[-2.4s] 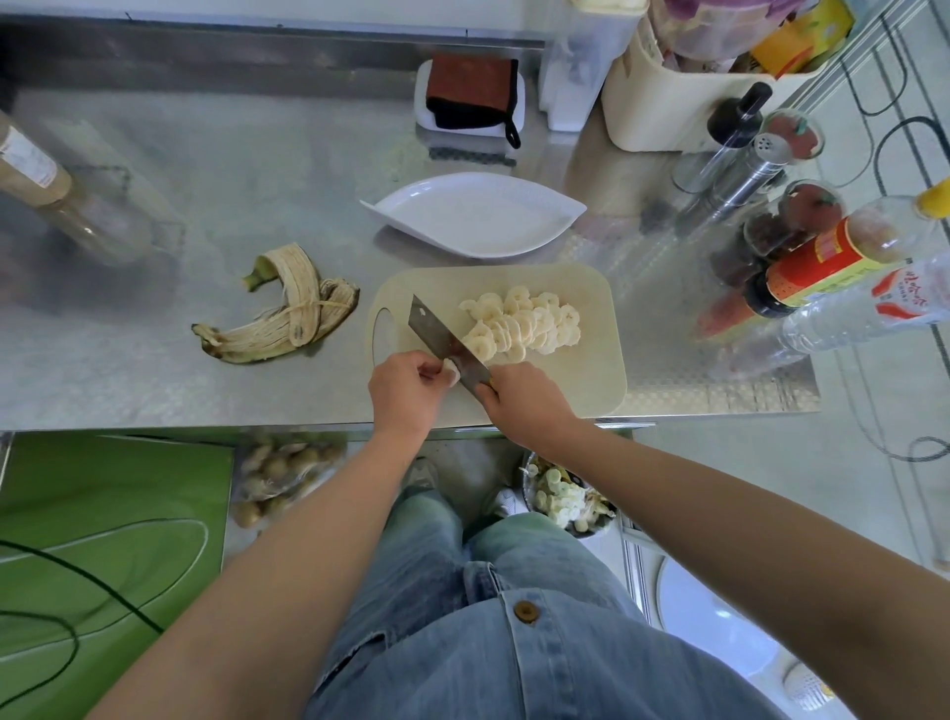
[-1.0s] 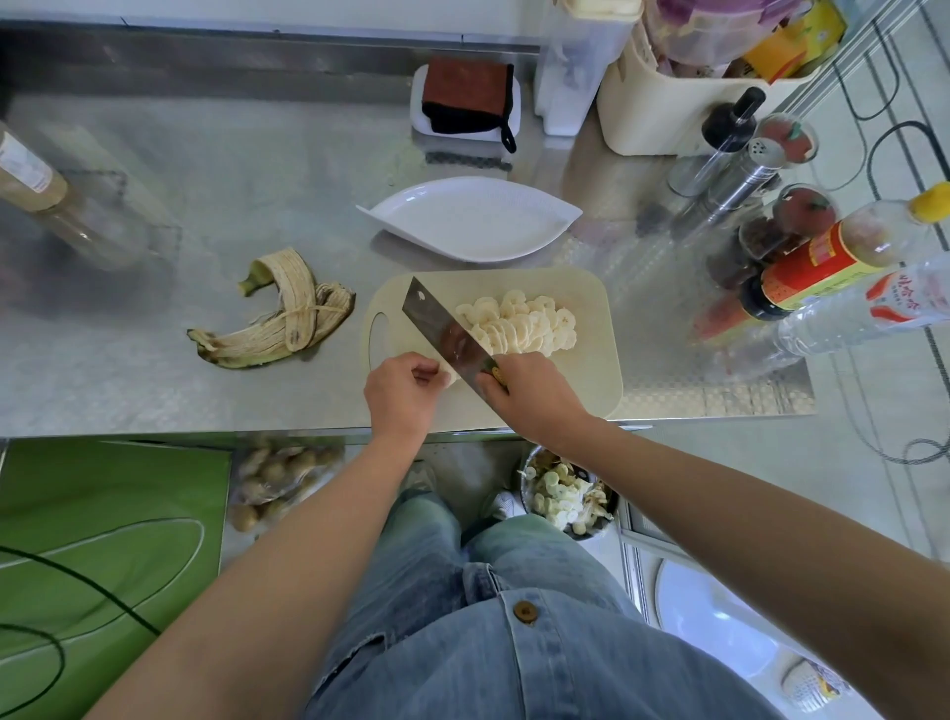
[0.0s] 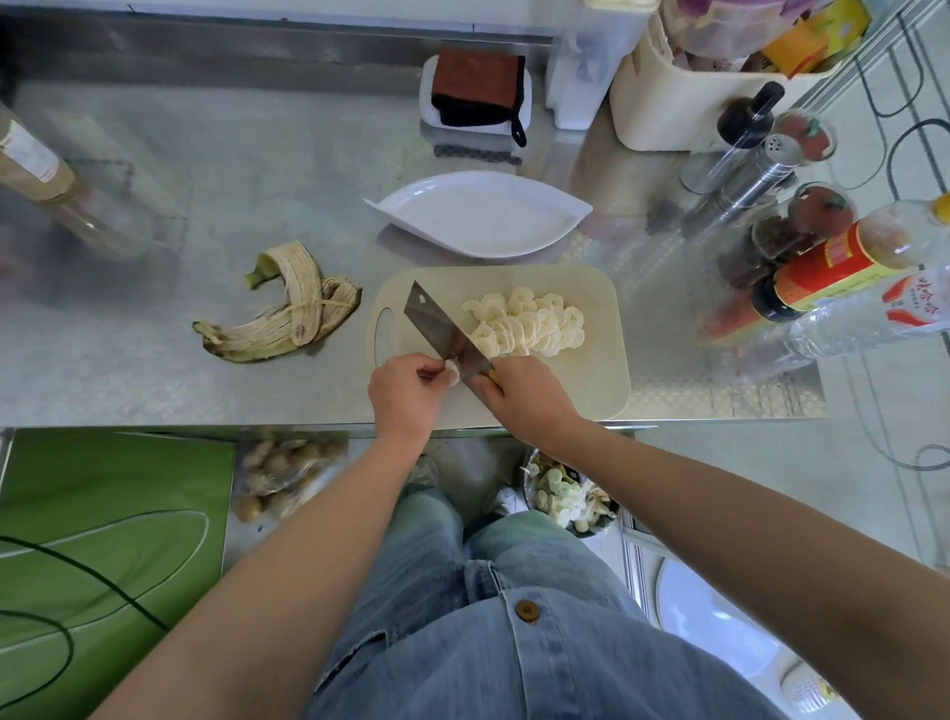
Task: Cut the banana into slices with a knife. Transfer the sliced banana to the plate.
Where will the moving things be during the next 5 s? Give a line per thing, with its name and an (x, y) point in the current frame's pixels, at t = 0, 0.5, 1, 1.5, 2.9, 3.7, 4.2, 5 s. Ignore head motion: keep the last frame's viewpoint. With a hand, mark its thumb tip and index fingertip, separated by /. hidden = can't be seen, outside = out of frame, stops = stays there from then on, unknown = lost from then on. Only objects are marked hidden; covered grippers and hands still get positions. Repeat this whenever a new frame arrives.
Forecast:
cleaver with black handle: (448, 334) (454, 334) (450, 334) (453, 330) (454, 335) (485, 342) (488, 371) (488, 296)
sliced peeled banana: (515, 328) (516, 329) (515, 329) (517, 328) (522, 327) (538, 319) stops
left hand: (456, 369)/(451, 368) (457, 371)/(450, 367) (453, 371)/(449, 368) (454, 375)/(448, 368) (459, 358)/(448, 365) (411, 354)/(415, 346) (393, 368)/(404, 348) (482, 299)/(505, 320)
right hand: (479, 374)/(501, 394) (482, 369)/(508, 393) (478, 373)/(498, 392) (481, 369)/(502, 390) (482, 371)/(504, 392) (516, 373)/(543, 396) (525, 381)/(547, 391) (523, 349)/(512, 323)

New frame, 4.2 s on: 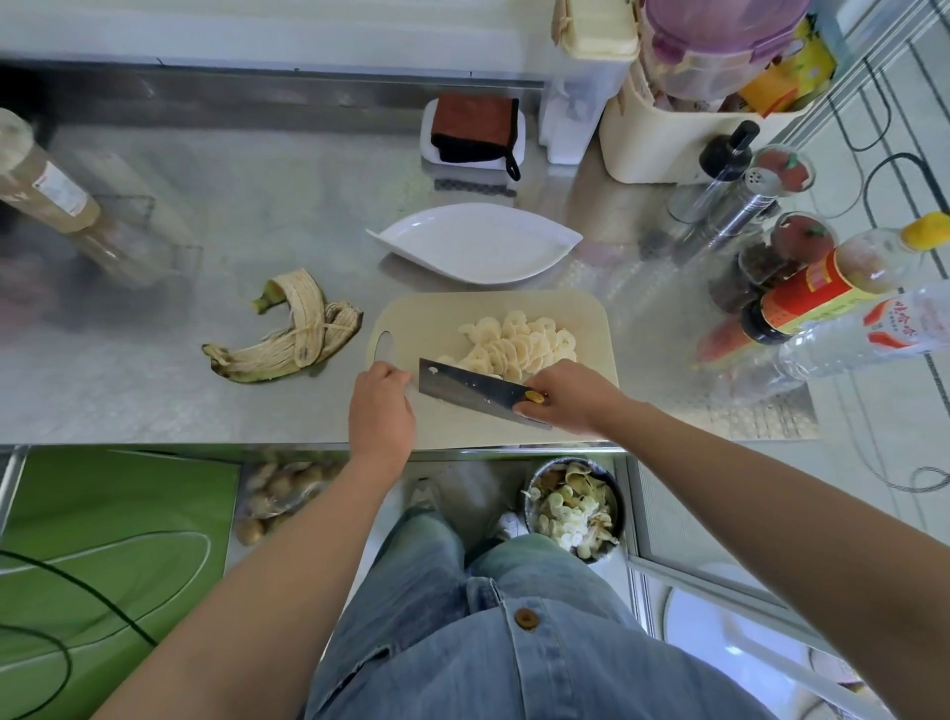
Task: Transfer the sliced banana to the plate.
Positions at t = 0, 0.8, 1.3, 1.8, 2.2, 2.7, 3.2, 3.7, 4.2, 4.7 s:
cleaver with black handle: (482, 392) (481, 320) (466, 360) (460, 371) (453, 372) (457, 363) (449, 372) (448, 370) (438, 336) (511, 303)
sliced peeled banana: (512, 349) (512, 349) (519, 337) (521, 342) (527, 345) (537, 346) stops
left hand: (391, 389)/(402, 369) (474, 322)/(497, 342) (459, 363)/(473, 367) (443, 371)/(467, 382) (432, 371)/(447, 375) (435, 375)/(466, 381) (421, 375)/(442, 388) (418, 376)/(438, 390) (418, 347)/(420, 362) (512, 339)/(524, 311)
right hand: (518, 401)/(540, 411) (514, 370)/(504, 345) (486, 374)/(463, 334) (479, 374)/(464, 334) (490, 371)/(483, 329) (459, 380)/(433, 340) (477, 355)/(477, 317) (482, 338)/(482, 305) (484, 346)/(483, 311) (546, 368)/(536, 336)

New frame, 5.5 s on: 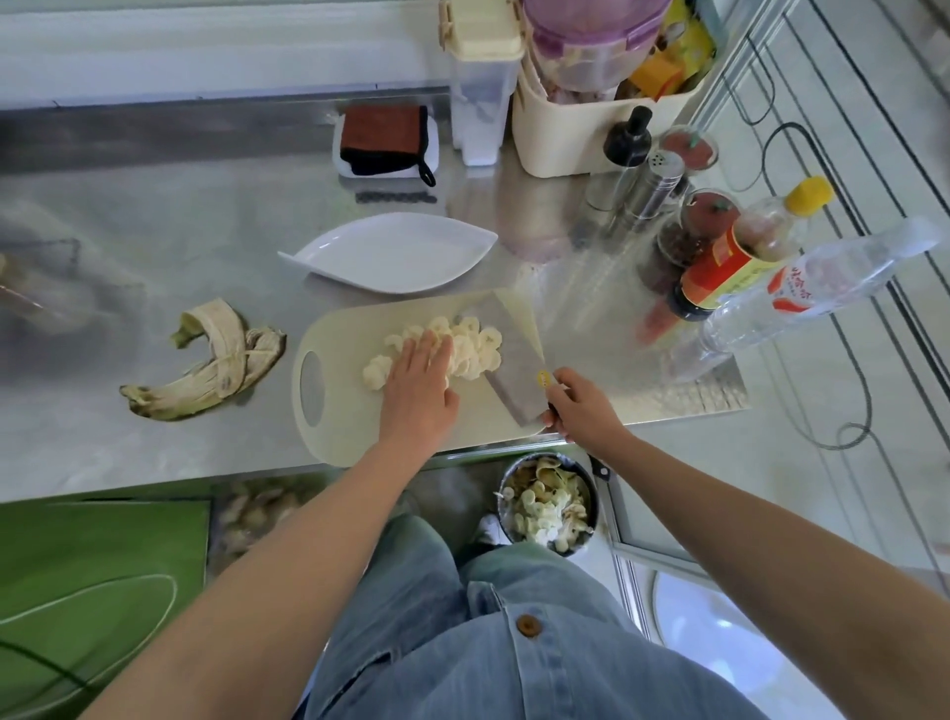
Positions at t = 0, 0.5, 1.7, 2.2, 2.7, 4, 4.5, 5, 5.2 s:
cleaver with black handle: (514, 364) (511, 368) (386, 250) (394, 248) (415, 255) (412, 246) (389, 230) (399, 240) (410, 238)
sliced peeled banana: (445, 350) (450, 348) (339, 215) (345, 216) (361, 228) (331, 229) (415, 349) stops
left hand: (443, 383)/(442, 331) (438, 377)/(443, 335) (341, 267)/(356, 239) (362, 275)/(379, 235) (372, 263)/(385, 223) (368, 267)/(374, 238) (306, 213)/(332, 224) (283, 219)/(325, 242) (304, 215)/(331, 224)
right hand: (548, 381)/(543, 394) (551, 386)/(550, 398) (427, 263)/(424, 272) (433, 257)/(432, 267) (446, 255)/(456, 272) (452, 254)/(457, 270) (430, 240)/(440, 267) (436, 246)/(444, 274) (446, 244)/(454, 272)

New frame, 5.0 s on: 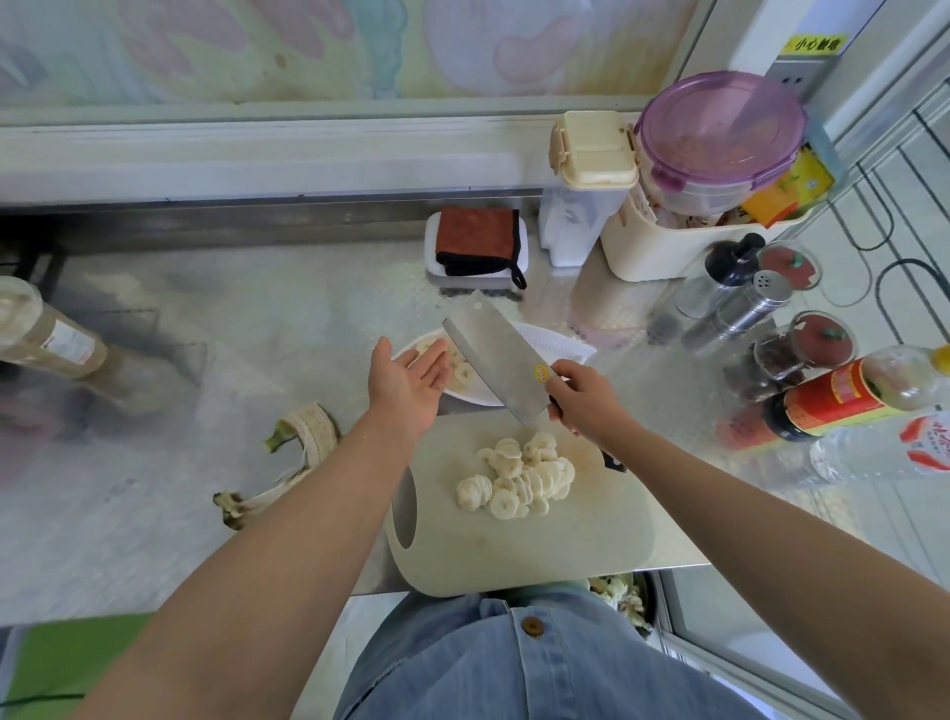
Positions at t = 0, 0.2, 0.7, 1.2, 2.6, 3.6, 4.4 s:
cleaver with black handle: (503, 359) (515, 358) (588, 429) (596, 481) (556, 400) (523, 357) (566, 409)
sliced peeled banana: (518, 475) (518, 475) (540, 473) (540, 473) (524, 375) (448, 345) (515, 479)
left hand: (392, 337)/(422, 351) (416, 336)/(434, 339) (537, 473)/(528, 442) (539, 500)/(512, 452) (480, 447)/(470, 448) (473, 396)/(477, 387) (495, 421)/(491, 427)
right hand: (543, 369)/(547, 395) (554, 368)/(559, 395) (634, 454)/(647, 490) (634, 497)/(651, 531) (590, 416)/(605, 437) (562, 374)/(575, 399) (611, 425)/(630, 457)

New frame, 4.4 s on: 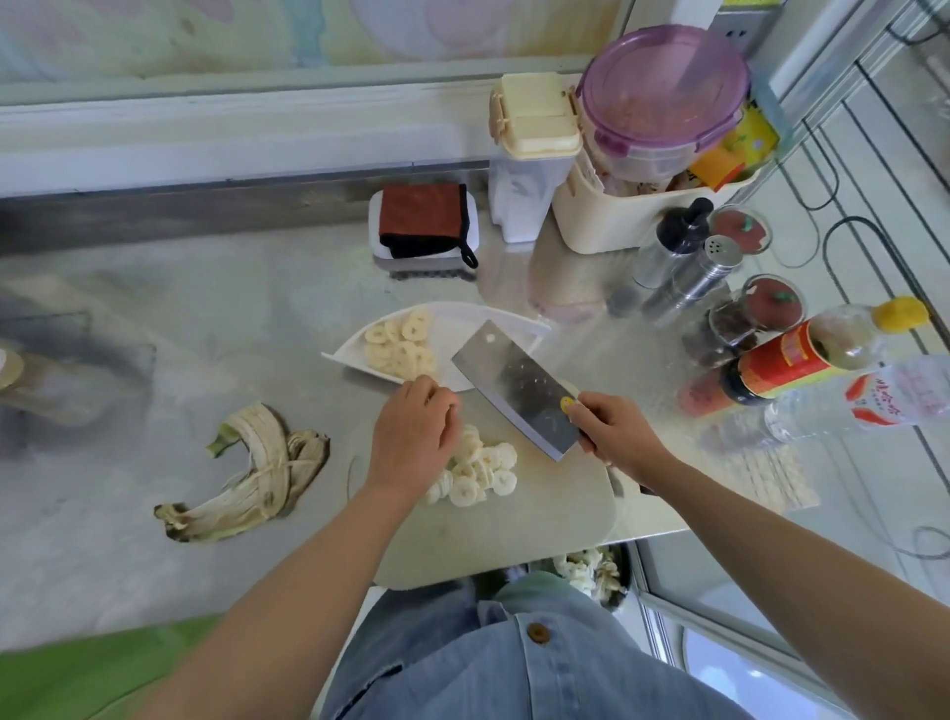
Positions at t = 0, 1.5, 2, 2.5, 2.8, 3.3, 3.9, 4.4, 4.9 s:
cleaver with black handle: (521, 390) (530, 422) (483, 354) (504, 352) (506, 359) (519, 362) (511, 356) (521, 349) (490, 357)
sliced peeled banana: (472, 466) (504, 413) (445, 335) (446, 323) (448, 329) (460, 334) (405, 340) (403, 340) (450, 482)
left hand: (448, 409)/(445, 414) (437, 453)/(428, 435) (468, 388)/(470, 346) (488, 372)/(492, 331) (487, 375)/(491, 335) (473, 368)/(473, 351) (476, 362)/(474, 326) (462, 372)/(454, 337) (369, 326)/(441, 328)
right hand: (567, 404)/(587, 435) (569, 437)/(582, 463) (508, 361)/(515, 392) (527, 359)/(536, 389) (533, 368)/(543, 396) (554, 372)/(567, 401) (547, 367)/(562, 395) (554, 366)/(567, 397) (534, 371)/(546, 404)

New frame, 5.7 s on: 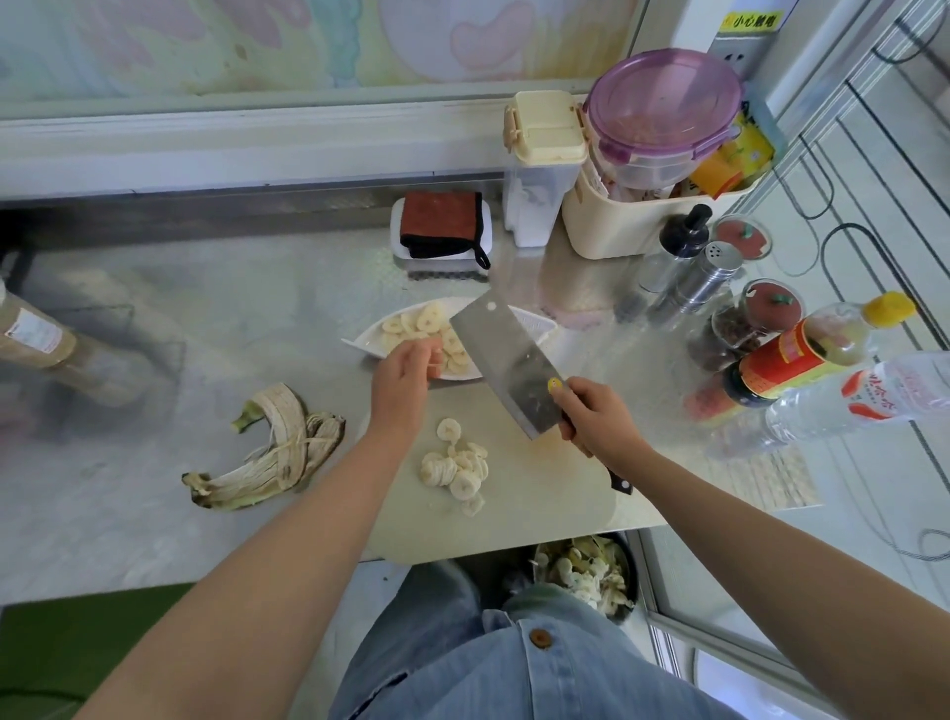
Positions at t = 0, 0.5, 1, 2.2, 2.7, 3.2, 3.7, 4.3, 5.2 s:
cleaver with black handle: (512, 365) (533, 453) (492, 470) (522, 348) (535, 345) (536, 348) (542, 343) (543, 336) (534, 345)
sliced peeled banana: (456, 463) (456, 463) (459, 466) (496, 326) (480, 317) (438, 328) (431, 329) (429, 330) (444, 339)
left hand: (429, 346)/(447, 349) (434, 489)/(412, 455) (455, 482)/(432, 461) (493, 350)/(475, 311) (517, 349)/(530, 320) (508, 350)/(517, 312) (492, 348)/(494, 330) (493, 326)/(494, 342) (470, 330)/(454, 306)
right hand: (553, 383)/(566, 416) (571, 467)/(584, 499) (527, 473)/(547, 500) (549, 358)/(561, 384) (551, 352)/(560, 377) (559, 355)/(569, 382) (573, 356)/(584, 385) (577, 349)/(584, 381) (568, 355)/(578, 384)

